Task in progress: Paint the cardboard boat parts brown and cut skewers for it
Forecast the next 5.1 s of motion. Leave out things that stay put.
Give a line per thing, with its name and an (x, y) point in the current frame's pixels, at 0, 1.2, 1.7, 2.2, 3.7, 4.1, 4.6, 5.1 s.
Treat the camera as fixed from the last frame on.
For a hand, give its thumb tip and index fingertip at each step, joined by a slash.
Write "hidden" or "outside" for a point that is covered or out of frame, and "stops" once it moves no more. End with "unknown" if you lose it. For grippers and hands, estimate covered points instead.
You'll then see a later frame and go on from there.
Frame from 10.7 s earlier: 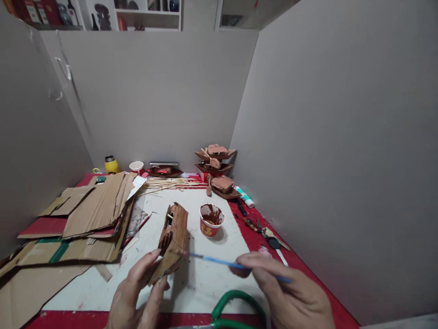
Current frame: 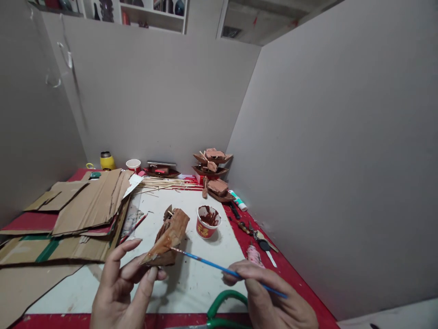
brown cardboard boat: (168, 239) (170, 238) (170, 241) (173, 243) (175, 262) (169, 255) (169, 264) (159, 256)
blue paintbrush: (228, 271) hidden (210, 287) (213, 263) (205, 263) (212, 269) (222, 261) (229, 216)
left hand: (158, 261)/(136, 243) (156, 262)/(137, 242) (159, 261)/(137, 239) (156, 258)/(141, 240) (157, 259)/(147, 258) (152, 257)/(142, 259) (150, 260)/(140, 265) (134, 255)/(125, 253)

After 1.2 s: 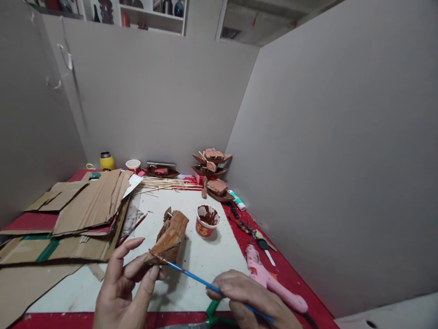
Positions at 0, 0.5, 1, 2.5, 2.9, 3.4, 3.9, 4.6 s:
brown cardboard boat: (169, 238) (169, 240) (172, 243) (174, 260) (168, 254) (168, 263) (158, 255) (158, 252)
blue paintbrush: hidden (208, 285) (211, 261) (203, 261) (210, 267) (220, 259) (228, 216) (225, 210)
left hand: (155, 261)/(136, 242) (158, 260)/(137, 239) (155, 257)/(141, 239) (157, 258)/(147, 257) (151, 256)/(141, 258) (149, 259)/(140, 264) (134, 254)/(125, 252) (132, 250)/(126, 254)

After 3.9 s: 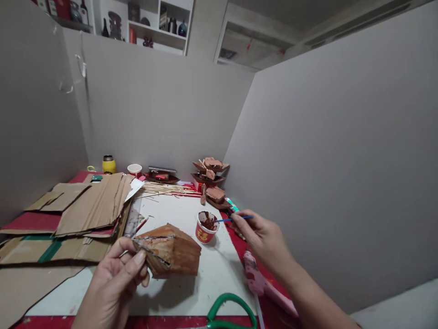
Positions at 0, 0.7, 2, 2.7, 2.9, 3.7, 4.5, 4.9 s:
brown cardboard boat: (169, 252) (170, 250) (172, 260) (175, 269) (175, 267) (178, 272) (174, 267) (162, 244)
blue paintbrush: (230, 219) (227, 215) (225, 243) (211, 238) (224, 244) (213, 238) (245, 229) (245, 231)
left hand: (148, 250)/(136, 250) (147, 245)/(138, 252) (155, 252)/(144, 255) (156, 259)/(149, 266) (155, 255)/(148, 261) (156, 257)/(149, 265) (141, 251)/(138, 251) (116, 239)/(112, 234)
right hand: (233, 216)/(231, 220) (227, 207)/(227, 214) (245, 227)/(240, 233) (229, 221)/(225, 229) (241, 226)/(239, 230) (236, 222)/(231, 229) (254, 235)/(245, 229) (230, 260)/(236, 230)

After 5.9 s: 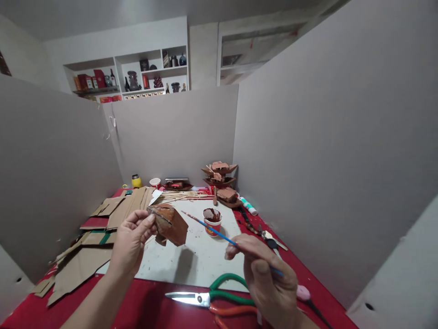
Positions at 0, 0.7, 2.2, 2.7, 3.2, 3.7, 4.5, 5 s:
brown cardboard boat: (168, 224) (191, 222) (178, 214) (182, 222) (179, 221) stops
blue paintbrush: (231, 242) (220, 232) (210, 231) (210, 225) (214, 222) (213, 225) (204, 223) (209, 225)
left hand: (158, 215)/(148, 216) (182, 216)/(172, 217) (170, 208)/(167, 212) (176, 216)/(174, 220) (172, 213)/(170, 217) (170, 212)/(169, 217) (172, 213)/(171, 219) (167, 211)/(166, 217)
right hand: (252, 259)/(235, 244) (232, 240)/(226, 234) (225, 235)/(216, 230) (224, 224)/(217, 224) (228, 221)/(220, 222) (227, 222)/(219, 222) (216, 226)/(209, 223) (220, 227)/(213, 225)

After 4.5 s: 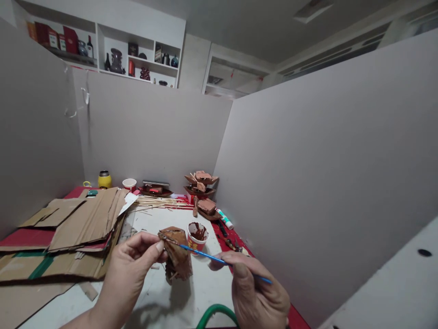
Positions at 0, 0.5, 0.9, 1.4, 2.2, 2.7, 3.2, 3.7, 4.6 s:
brown cardboard boat: (175, 251) (174, 251) (164, 237) (163, 237) (164, 241) (170, 253) stops
blue paintbrush: (216, 259) (224, 262) (226, 224) (209, 225) (231, 230) (210, 229) (215, 234) (214, 235) (228, 214)
left hand: (167, 240)/(163, 246) (162, 237)/(157, 243) (151, 222)/(144, 225) (152, 219)/(144, 223) (155, 224)/(149, 229) (162, 234)/(158, 240) (159, 232)/(155, 239) (160, 232)/(155, 239) (155, 228)/(150, 235)
right hand: (234, 265)/(227, 261) (240, 267)/(231, 263) (235, 219)/(228, 225) (201, 222)/(200, 221) (246, 223)/(242, 229) (226, 214)/(220, 223) (232, 215)/(228, 227) (229, 216)/(224, 226) (238, 206)/(232, 212)

